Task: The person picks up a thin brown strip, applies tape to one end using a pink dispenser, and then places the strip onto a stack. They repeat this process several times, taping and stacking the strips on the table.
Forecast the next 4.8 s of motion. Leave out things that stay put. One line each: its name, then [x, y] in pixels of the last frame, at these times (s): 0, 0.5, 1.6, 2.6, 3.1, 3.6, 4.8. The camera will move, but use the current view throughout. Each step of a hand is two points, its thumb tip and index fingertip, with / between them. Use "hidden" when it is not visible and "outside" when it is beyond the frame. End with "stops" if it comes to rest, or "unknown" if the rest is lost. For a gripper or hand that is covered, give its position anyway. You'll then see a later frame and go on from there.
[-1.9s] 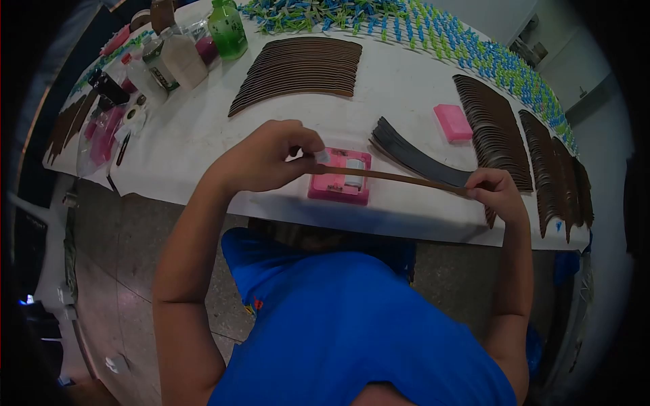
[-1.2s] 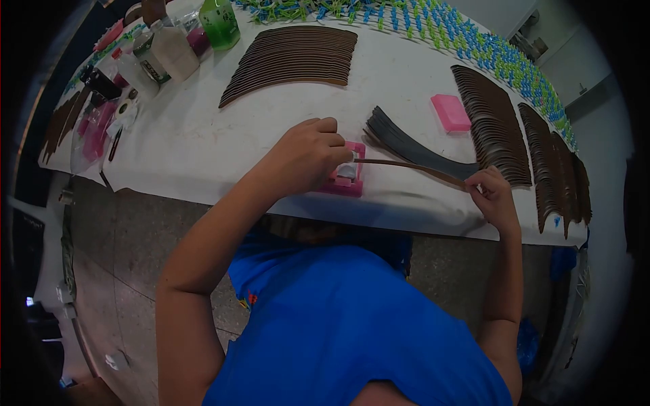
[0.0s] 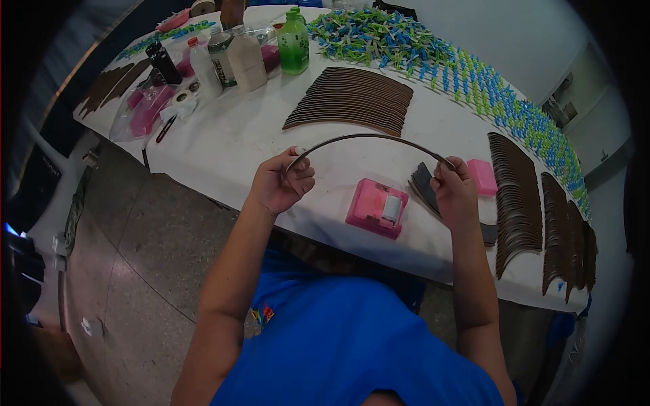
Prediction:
thin brown strip: [368, 135] [346, 131] [344, 130] [343, 125] hidden hidden hidden
thin brown strip: hidden hidden hidden hidden hidden [442, 203] [349, 127]
left hand: [292, 160]/[297, 152] [312, 144]/[315, 134] [336, 152]/[330, 139] [333, 150]/[328, 139] [311, 152]/[302, 143] [310, 153]/[304, 143] [380, 179]/[386, 176]
right hand: [444, 171]/[447, 160] [406, 145]/[407, 141] [383, 166]/[388, 149] [407, 167]/[412, 155] [456, 207]/[461, 205] [462, 211]/[466, 213] [405, 203]/[403, 195]

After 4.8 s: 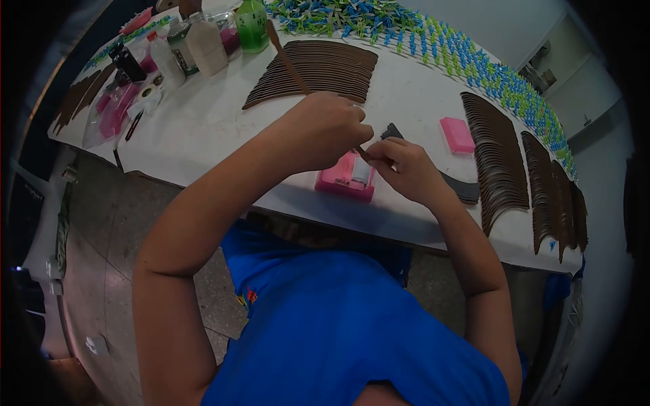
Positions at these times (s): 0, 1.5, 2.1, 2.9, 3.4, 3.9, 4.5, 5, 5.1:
thin brown strip: [306, 90] [303, 144] [318, 154] [423, 168] [456, 140] [374, 126] [320, 97] [302, 102] [301, 103]
small white pad: hidden hidden hidden hidden [394, 148] [298, 121] hidden hidden hidden
left hand: [343, 138]/[348, 135] [335, 163]/[347, 159] [335, 162]/[346, 159] [360, 167]/[373, 165] [387, 165]/[391, 157] [292, 134]/[296, 128] [247, 121]/[252, 113] [284, 116]/[291, 112] [291, 126]/[297, 123]
right hand: [374, 162]/[371, 153] [386, 170]/[377, 164] [396, 175]/[387, 170] [497, 183]/[495, 176] [526, 140]/[522, 129] [464, 160]/[455, 157] [394, 112]/[395, 108] [357, 111]/[362, 107] [359, 116]/[364, 110]

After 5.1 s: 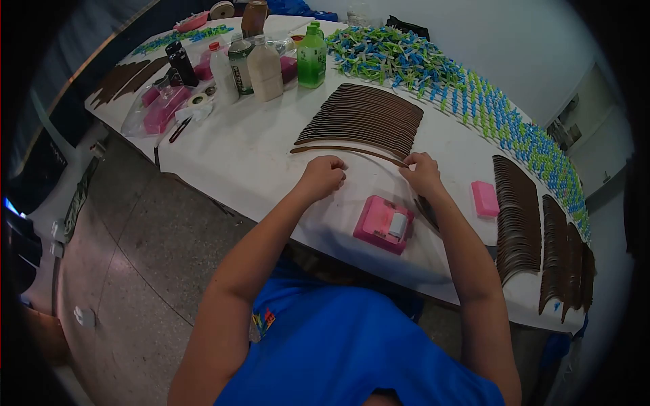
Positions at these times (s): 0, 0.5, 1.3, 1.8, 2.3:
left hand: [339, 171]/[344, 168] [339, 172]/[337, 161] [344, 166]/[341, 153] [347, 169]/[344, 159] [374, 171]/[372, 161]
right hand: [400, 170]/[405, 165] [396, 189]/[397, 176] [394, 183]/[400, 166] [431, 200]/[436, 192] [455, 228]/[462, 221]

